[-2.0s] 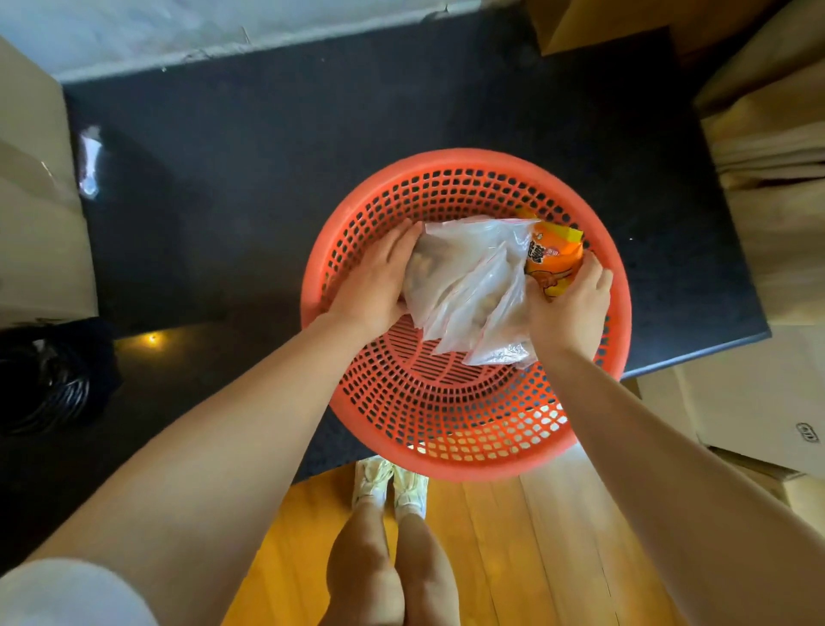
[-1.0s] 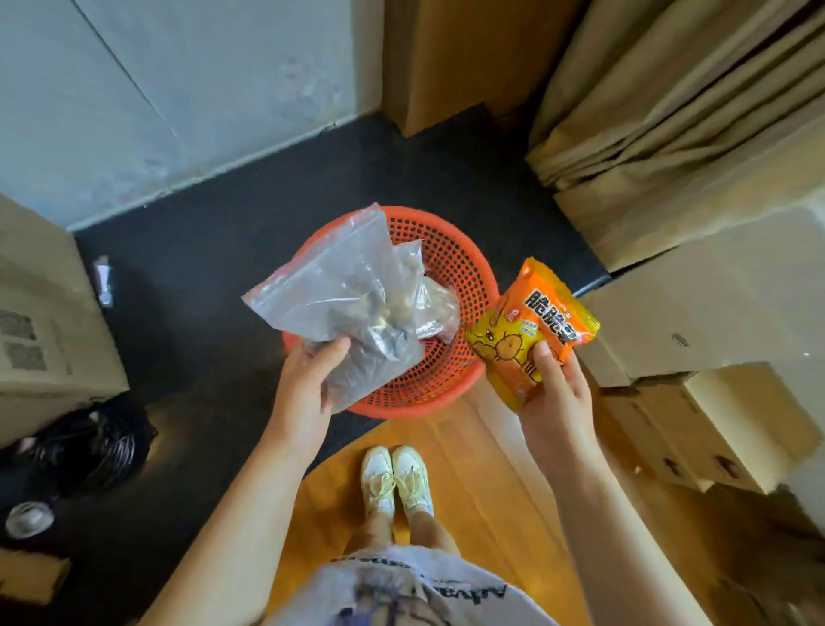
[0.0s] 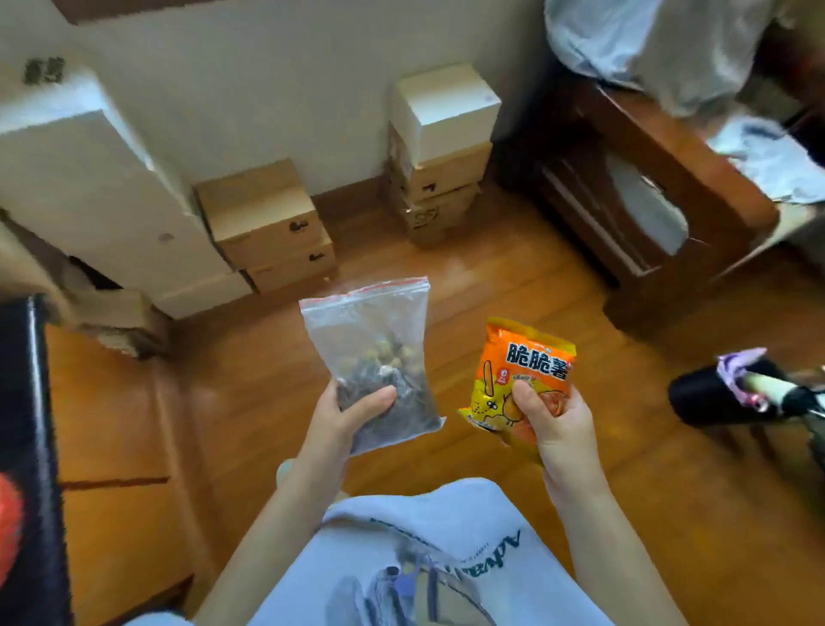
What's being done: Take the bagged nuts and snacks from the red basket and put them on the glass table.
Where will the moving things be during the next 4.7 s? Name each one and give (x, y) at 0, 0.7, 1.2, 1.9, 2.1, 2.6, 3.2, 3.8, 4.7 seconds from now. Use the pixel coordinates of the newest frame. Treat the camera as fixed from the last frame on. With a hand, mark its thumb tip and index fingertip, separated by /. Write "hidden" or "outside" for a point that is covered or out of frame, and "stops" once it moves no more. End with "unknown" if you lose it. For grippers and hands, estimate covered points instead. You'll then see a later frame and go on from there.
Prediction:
orange snack packet: (521, 385) outside outside outside outside outside outside outside outside
clear zip bag of nuts: (374, 365) (750, 371) outside outside outside outside outside outside outside
left hand: (401, 403)/(384, 366) (810, 404)/(795, 390) outside outside outside outside outside outside outside
right hand: (514, 384)/(521, 361) outside outside outside outside outside outside outside outside

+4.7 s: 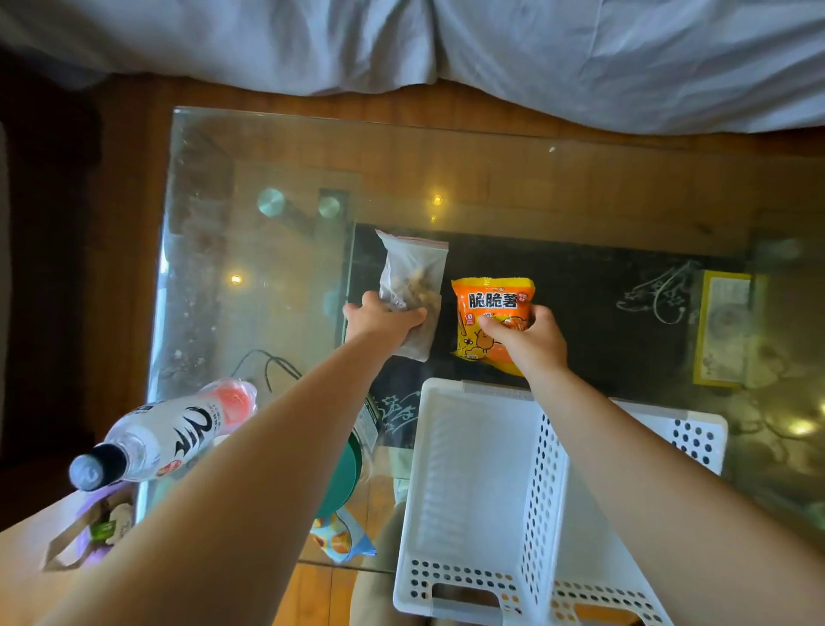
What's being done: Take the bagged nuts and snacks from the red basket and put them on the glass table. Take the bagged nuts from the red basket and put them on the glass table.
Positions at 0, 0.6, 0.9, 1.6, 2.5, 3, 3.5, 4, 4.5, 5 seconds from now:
clear zip bag of nuts: (411, 292) (390, 297) (378, 306) (378, 306) hidden hidden hidden hidden hidden hidden
left hand: (423, 306)/(378, 299) (396, 320)/(373, 301) (377, 518)/(390, 511) outside outside outside outside outside outside outside
right hand: (482, 312)/(513, 306) (519, 372)/(547, 337) (500, 526)/(493, 490) outside outside outside outside outside outside outside

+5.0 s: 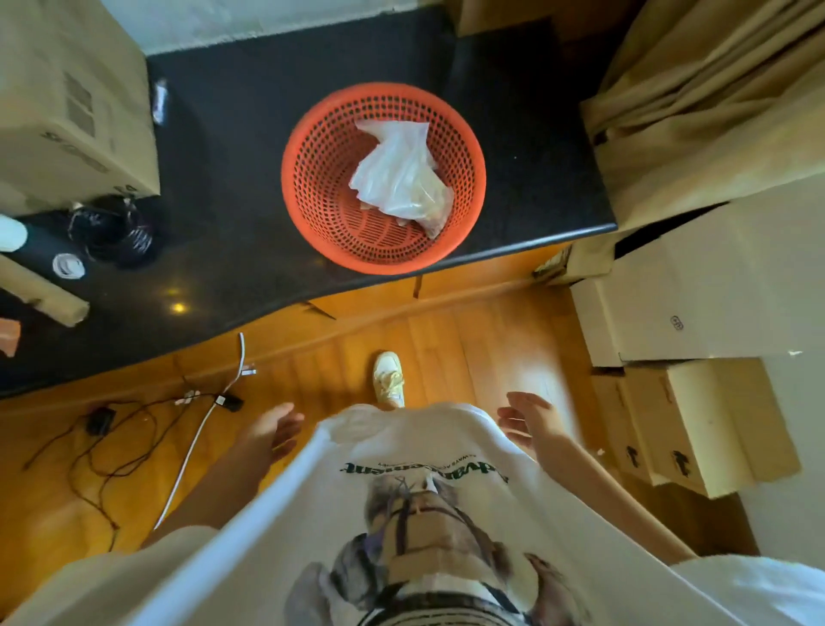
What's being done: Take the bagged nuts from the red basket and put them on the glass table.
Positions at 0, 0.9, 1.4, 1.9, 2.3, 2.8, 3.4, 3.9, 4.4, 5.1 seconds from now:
clear zip bag of nuts: hidden (400, 144) (408, 135) (396, 43) (361, 92) (480, 305) outside outside outside outside
clear zip bag of nuts: hidden (415, 184) (414, 185) (459, 107) (491, 154) (579, 464) outside outside outside hidden
left hand: (295, 404)/(301, 408) (383, 164)/(379, 143) (405, 146)/(412, 136) (380, 57)/(388, 37) (350, 97)/(376, 94) (469, 326)/(495, 300) outside outside outside outside
right hand: (510, 401)/(504, 399) (428, 211)/(427, 176) (419, 210)/(425, 171) (442, 142)/(446, 130) (485, 176)/(481, 172) (535, 443)/(588, 447) outside outside outside outside

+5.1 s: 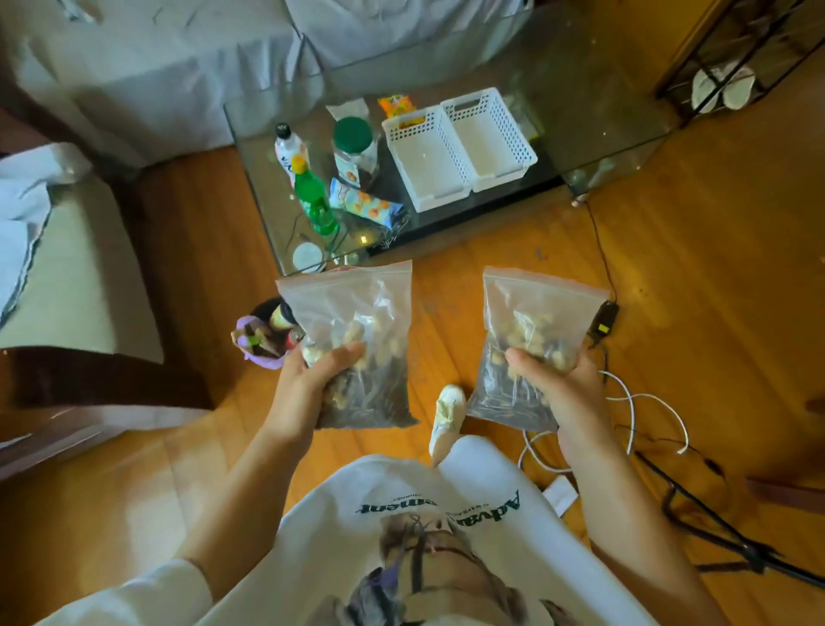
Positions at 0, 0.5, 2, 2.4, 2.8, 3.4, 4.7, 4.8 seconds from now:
clear zip bag of nuts: (355, 346) (448, 151) (436, 62) (440, 87) (441, 87) (435, 57) hidden hidden
clear zip bag of nuts: (531, 348) (588, 144) (483, 45) (477, 73) (476, 74) (472, 40) hidden hidden
left hand: (357, 348)/(365, 327) (442, 167)/(447, 158) (441, 62)/(427, 77) (444, 88)/(429, 104) (445, 89)/(430, 107) (433, 84)/(433, 88) (389, 477)/(381, 472) (367, 507)/(360, 502)
right hand: (506, 359)/(525, 323) (557, 174)/(569, 151) (473, 60)/(483, 56) (469, 84)/(478, 85) (473, 86)/(480, 86) (466, 70)/(461, 71) (314, 307)/(315, 311) (285, 332)/(285, 333)

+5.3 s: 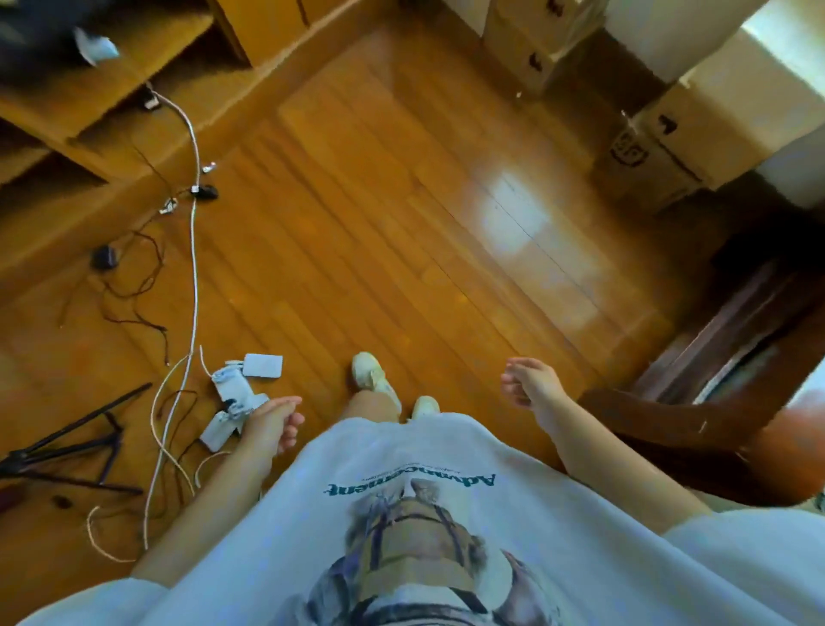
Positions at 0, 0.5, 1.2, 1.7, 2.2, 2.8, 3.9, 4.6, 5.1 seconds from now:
left hand: (294, 404)/(301, 400) (256, 287)/(263, 291) (272, 87)/(282, 95) (210, 39)/(218, 55) outside outside outside outside outside
right hand: (509, 369)/(506, 364) (455, 224)/(450, 221) (455, 103)/(454, 106) outside outside outside outside outside outside

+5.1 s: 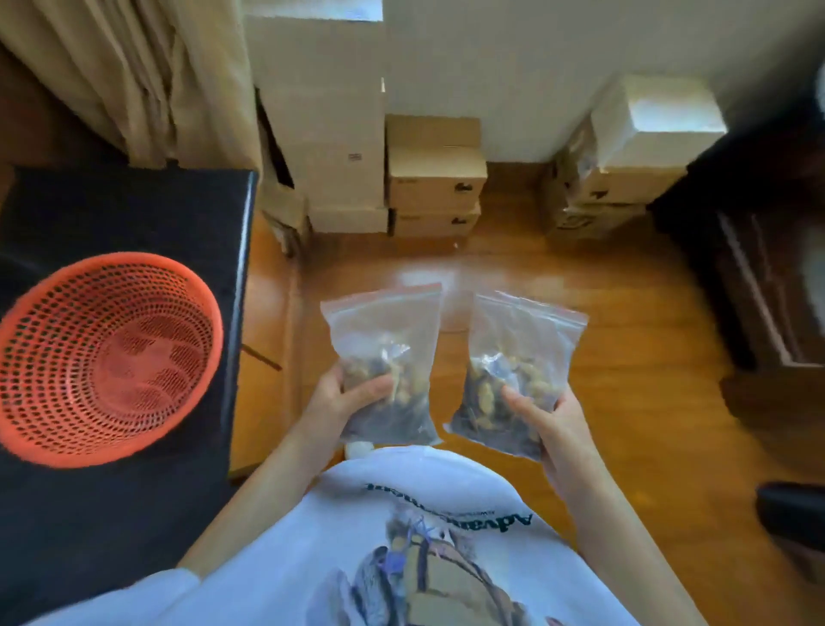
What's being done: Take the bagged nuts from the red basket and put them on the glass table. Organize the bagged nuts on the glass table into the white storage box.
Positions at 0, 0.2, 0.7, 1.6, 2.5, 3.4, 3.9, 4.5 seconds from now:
clear zip bag of nuts: (385, 368) (539, 413) outside outside outside outside outside outside
clear zip bag of nuts: (517, 374) (664, 465) outside outside outside outside outside outside
left hand: (393, 390)/(388, 364) (550, 438)/(528, 401) outside outside outside outside outside outside
right hand: (498, 395)/(508, 362) (650, 483)/(642, 462) outside outside outside outside outside outside

